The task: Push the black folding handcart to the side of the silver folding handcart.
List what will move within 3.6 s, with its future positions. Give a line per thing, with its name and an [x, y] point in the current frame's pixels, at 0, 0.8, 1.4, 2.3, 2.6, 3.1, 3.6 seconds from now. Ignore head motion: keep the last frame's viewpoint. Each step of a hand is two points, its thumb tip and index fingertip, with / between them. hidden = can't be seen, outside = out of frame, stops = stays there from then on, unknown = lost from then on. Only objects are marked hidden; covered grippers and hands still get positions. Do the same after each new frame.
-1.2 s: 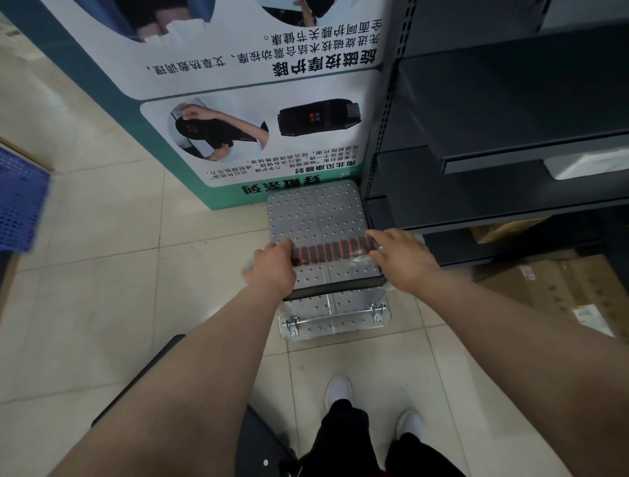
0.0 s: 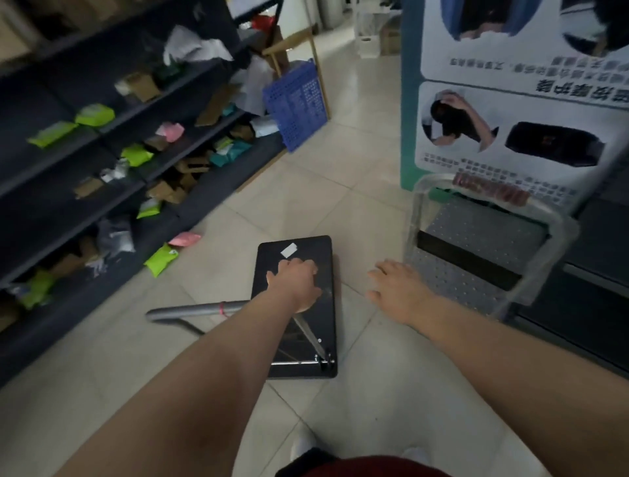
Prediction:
black folding handcart: [293, 305] [230, 317] [244, 291] [264, 237] [286, 226] [323, 202] [343, 181]
left hand: [318, 287]/[313, 270] [165, 326]/[160, 300] [183, 306]/[190, 296] [212, 236]/[222, 225] [237, 218]/[248, 209] [277, 193]/[286, 186] [299, 167]/[309, 162]
right hand: [368, 289]/[370, 271] [219, 325]/[228, 298] [241, 296]/[247, 288] [260, 237]/[270, 234] [285, 223]/[295, 221] [325, 198]/[333, 196] [346, 176]/[353, 175]

